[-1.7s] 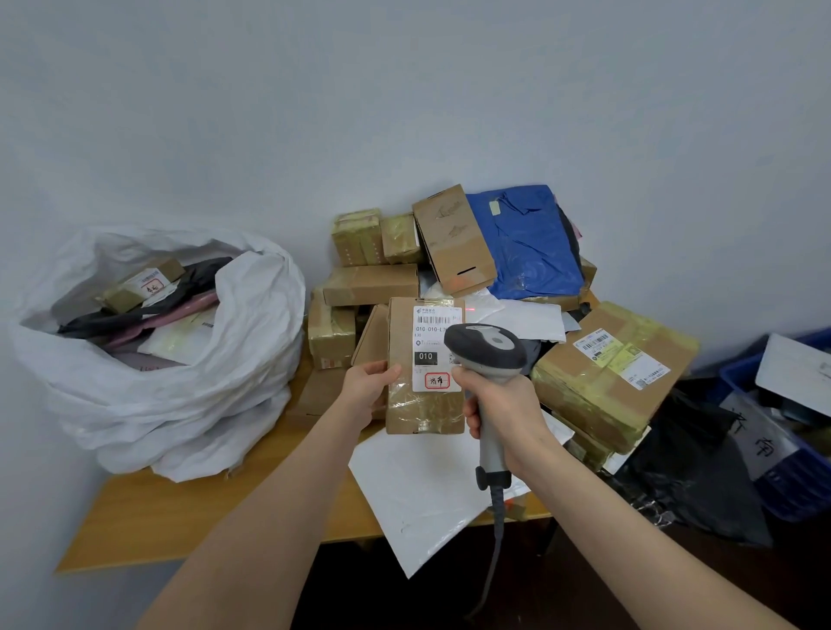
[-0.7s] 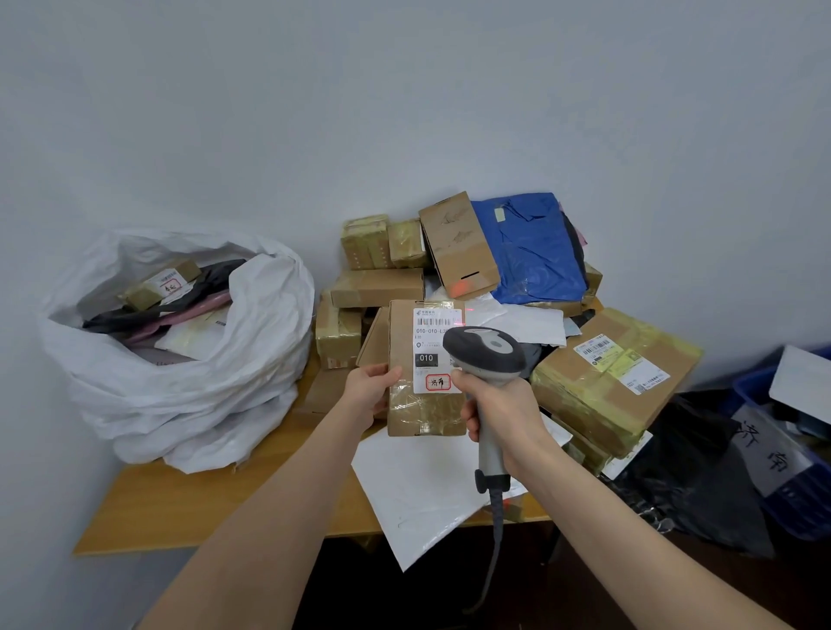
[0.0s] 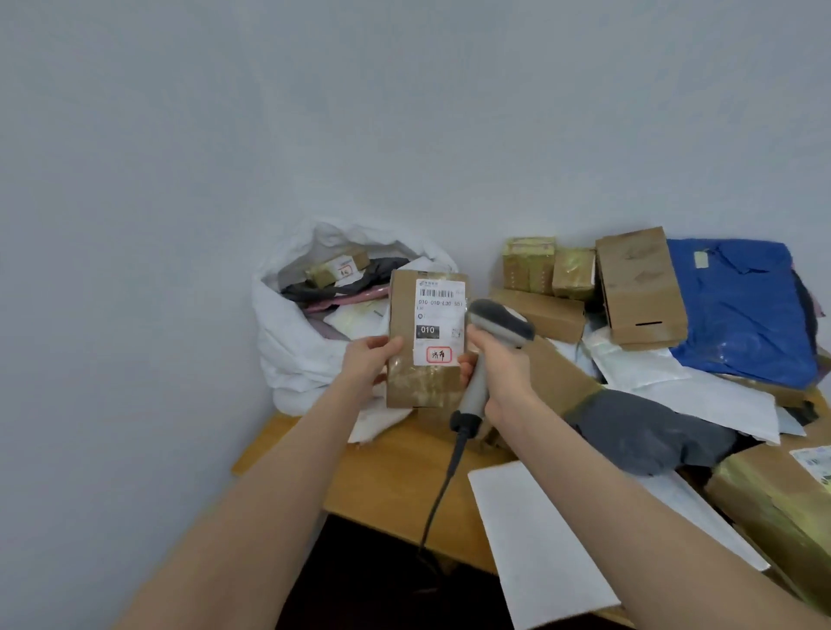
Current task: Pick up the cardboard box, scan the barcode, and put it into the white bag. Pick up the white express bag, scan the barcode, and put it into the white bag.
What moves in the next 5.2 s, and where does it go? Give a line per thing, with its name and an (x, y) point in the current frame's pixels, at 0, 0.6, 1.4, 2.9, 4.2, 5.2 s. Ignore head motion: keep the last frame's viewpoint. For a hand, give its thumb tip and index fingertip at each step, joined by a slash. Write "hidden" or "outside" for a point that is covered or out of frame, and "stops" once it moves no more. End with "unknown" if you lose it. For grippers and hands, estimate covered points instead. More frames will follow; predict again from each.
gray handheld barcode scanner: (487, 353) (428, 316) (406, 269) (481, 350) (745, 557) (768, 514)
taped cardboard box with 010 label: (427, 339) (368, 275) (372, 286) (367, 299) stops
large white bubble mailer: (584, 539) (584, 539) (584, 539) (584, 539) (642, 544) (614, 397)
left hand: (402, 340)/(392, 341) (366, 268)/(352, 272) (381, 302)/(389, 271) (427, 294)/(426, 279) (585, 588)/(594, 523) (516, 331)/(510, 314)
right hand: (464, 327)/(465, 341) (401, 300)/(427, 314) (389, 269)/(399, 265) (464, 329)/(466, 339) (704, 520)/(713, 532) (728, 470)/(725, 483)

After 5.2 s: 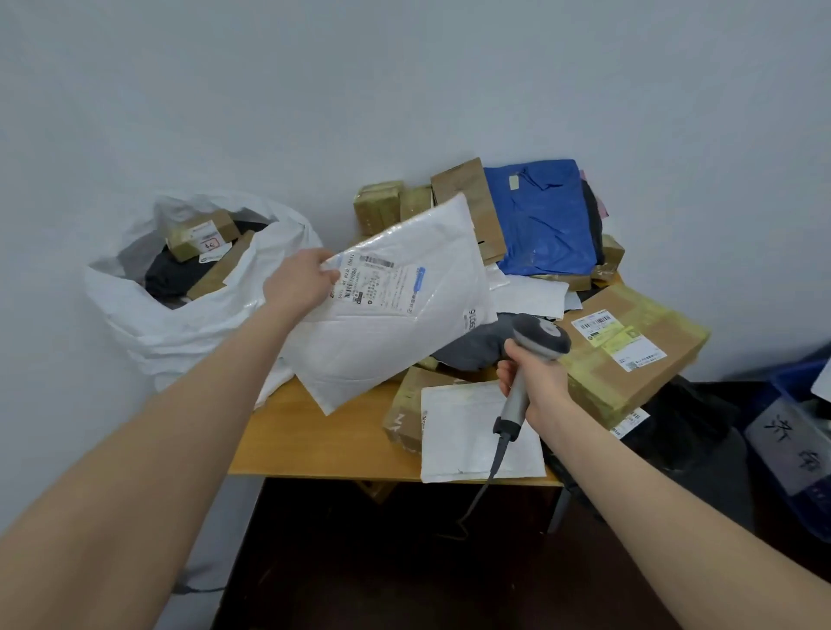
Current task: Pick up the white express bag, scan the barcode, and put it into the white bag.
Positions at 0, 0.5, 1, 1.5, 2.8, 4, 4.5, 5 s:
gray handheld barcode scanner: (528, 368) (516, 343) (524, 315) (512, 334) (491, 344) (421, 386) (420, 385) (428, 390)
large white bubble mailer: (390, 301) (402, 288) (426, 305) (400, 316) (379, 319) (378, 339) (381, 337) (391, 341)
left hand: (333, 267)/(331, 254) (333, 291)/(331, 289) (375, 307)/(379, 303) (345, 302)/(352, 299) (338, 332)/(344, 323) (345, 335)/(348, 330) stops
right hand: (502, 343)/(504, 353) (488, 327)/(500, 330) (490, 318)/(511, 309) (477, 330)/(491, 326) (459, 338)/(468, 338) (387, 385)/(396, 402) (384, 385)/(390, 396) (398, 399)/(406, 415)

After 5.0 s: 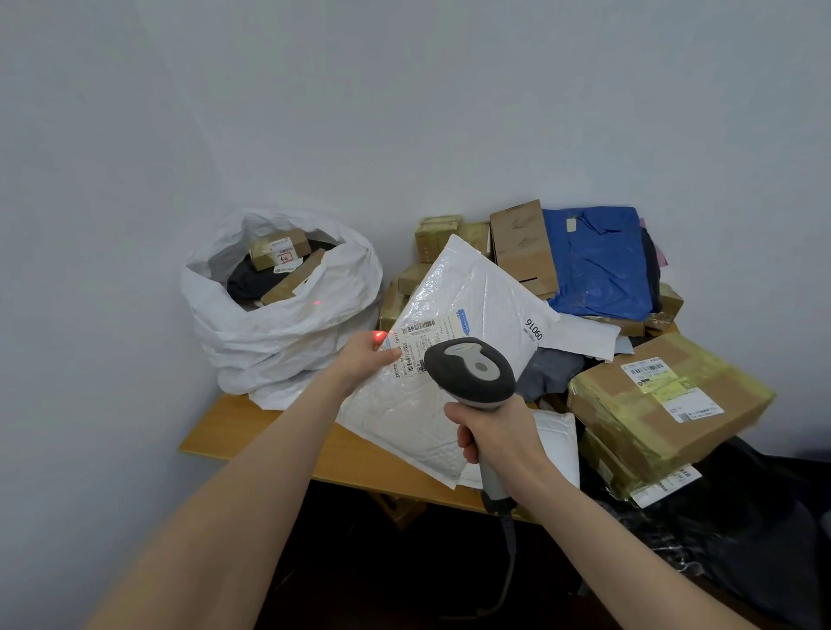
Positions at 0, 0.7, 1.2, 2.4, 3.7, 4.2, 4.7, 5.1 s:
gray handheld barcode scanner: (478, 407) (393, 304) (298, 232) (332, 265) (573, 406) (542, 353) (516, 347) (490, 360)
large white bubble mailer: (447, 357) (321, 279) (229, 200) (276, 260) (282, 264) stops
small white mailer with 010 label: (545, 448) (545, 448) hidden hidden (511, 392) (458, 291) (420, 287) (438, 303)
left hand: (401, 352)/(404, 348) (276, 281)/(281, 275) (189, 201)/(192, 197) (297, 267)/(294, 250) (493, 429)/(508, 419) (440, 329)/(440, 333) (426, 323)/(426, 320) (442, 338)/(442, 336)
right hand: (449, 411)/(455, 427) (367, 300)/(370, 304) (284, 228)/(284, 231) (320, 257)/(320, 262) (551, 391)/(555, 396) (514, 342)/(523, 345) (489, 340)/(499, 342) (465, 350)/(466, 361)

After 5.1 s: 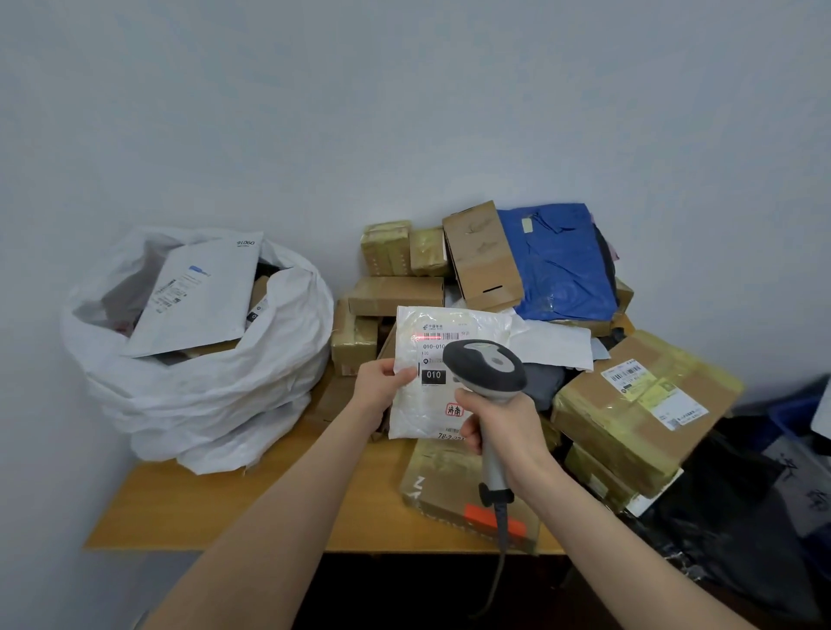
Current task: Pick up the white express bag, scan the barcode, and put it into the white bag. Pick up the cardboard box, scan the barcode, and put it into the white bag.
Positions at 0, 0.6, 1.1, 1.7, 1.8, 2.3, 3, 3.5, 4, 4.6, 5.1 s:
gray handheld barcode scanner: (488, 404) (503, 414) (514, 410) (523, 410) (524, 409) (498, 394) (252, 246) (253, 241) (263, 251) (342, 311) (457, 360)
small white mailer with 010 label: (448, 373) (454, 374) (461, 373) (463, 373) (465, 374) (450, 365) (193, 256) (165, 275) (162, 299) (163, 290) (163, 290)
left hand: (417, 372)/(416, 369) (422, 374)/(420, 371) (427, 374)/(425, 373) (427, 373)/(424, 372) (428, 372)/(425, 372) (414, 364)/(411, 364) (158, 251)/(163, 250) (240, 285)/(224, 257) (221, 301)/(205, 279) (316, 274)/(324, 259) (402, 343)/(400, 327)
right hand: (456, 396)/(459, 408) (467, 407)/(468, 418) (480, 402)/(482, 411) (487, 405)/(489, 413) (488, 406)/(489, 413) (464, 387)/(467, 395) (233, 240)/(233, 241) (237, 235)/(238, 237) (245, 246)/(246, 248) (326, 299)/(328, 303) (435, 345)/(438, 351)

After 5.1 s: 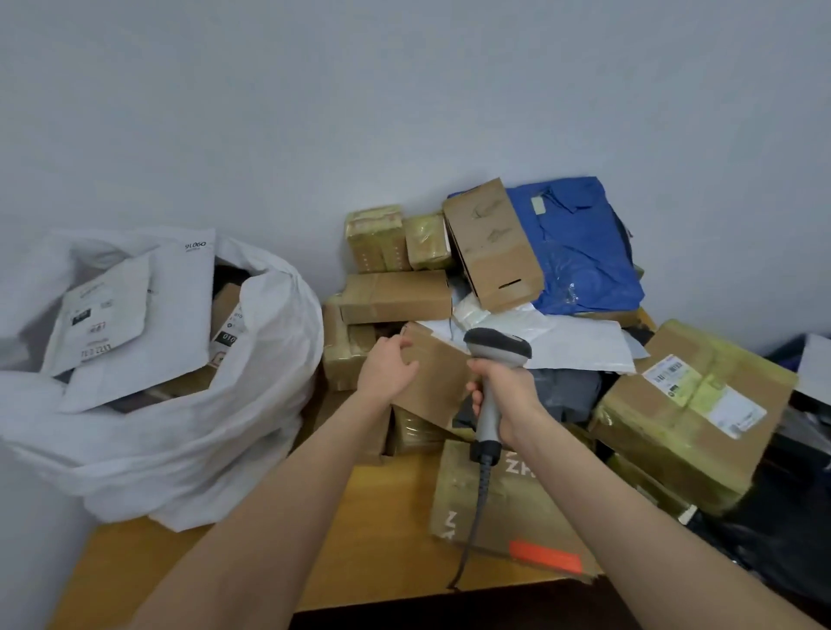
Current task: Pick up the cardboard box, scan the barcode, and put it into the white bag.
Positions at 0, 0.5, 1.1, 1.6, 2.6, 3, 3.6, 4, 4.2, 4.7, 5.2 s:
gray handheld barcode scanner: (493, 383) (456, 302) (455, 280) (451, 309) (374, 384) (375, 386) (396, 387) (403, 390) (404, 391) (391, 386) (240, 272)
cardboard box with red-stamped 060 label: (396, 296) (401, 298) (389, 262) (393, 273) (355, 358) (361, 355) (371, 355) (376, 353) (376, 354) (370, 352) (178, 260)
left hand: (415, 359)/(408, 338) (354, 287)/(333, 292) (350, 260)/(338, 243) (369, 329)/(370, 289) (325, 373)/(315, 360) (329, 370)/(317, 357) (342, 371)/(331, 355) (347, 369)/(335, 354) (346, 370)/(335, 355) (341, 367)/(331, 353) (126, 267)/(131, 266)
right hand: (465, 365)/(469, 373) (429, 287)/(445, 293) (430, 260)/(442, 268) (412, 287)/(431, 284) (342, 381)/(343, 391) (346, 384)/(347, 402) (362, 378)/(364, 396) (368, 378)/(371, 390) (370, 382)/(372, 398) (357, 379)/(360, 395) (203, 260)/(209, 265)

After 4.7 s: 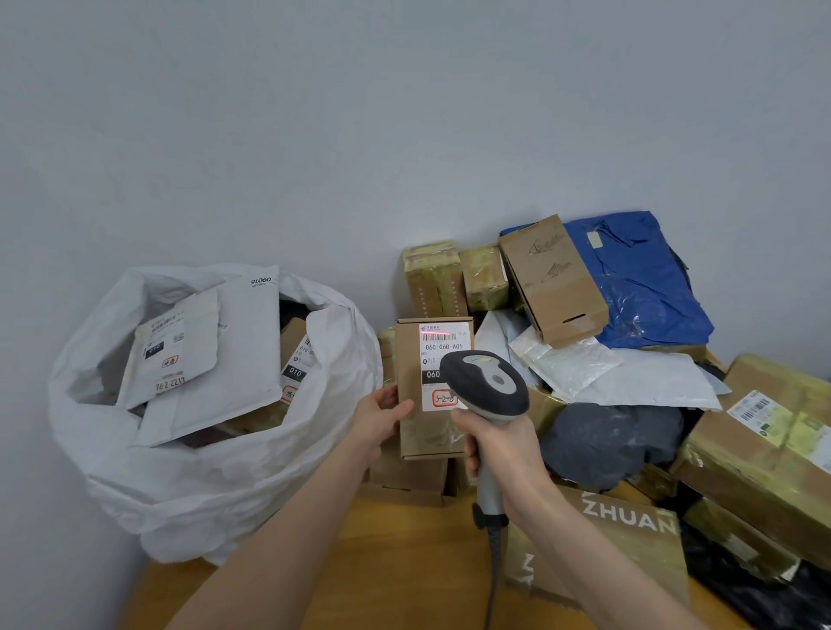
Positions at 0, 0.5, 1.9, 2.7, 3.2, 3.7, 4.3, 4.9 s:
gray handheld barcode scanner: (487, 423) (334, 309) (473, 307) (611, 290) (499, 308) (435, 357) (463, 361) (378, 381)
cardboard box with red-stamped 060 label: (435, 387) (258, 297) (140, 354) stops
flat cardboard box with smudges and slot: (554, 281) (554, 281) (554, 281) (540, 266) (442, 261) (377, 307) (357, 340) (373, 328)
left hand: (413, 402)/(398, 388) (216, 304)/(218, 303) (433, 284)/(426, 271) (529, 285)/(521, 281) (384, 285)/(383, 256) (317, 301)/(323, 308) (293, 310)/(291, 326) (322, 343)/(311, 340)
right hand: (451, 416)/(454, 433) (300, 297)/(305, 302) (453, 288)/(455, 295) (596, 263)/(602, 276) (494, 248)/(474, 284) (406, 339)/(419, 338) (436, 339)/(449, 342) (341, 370)/(346, 388)

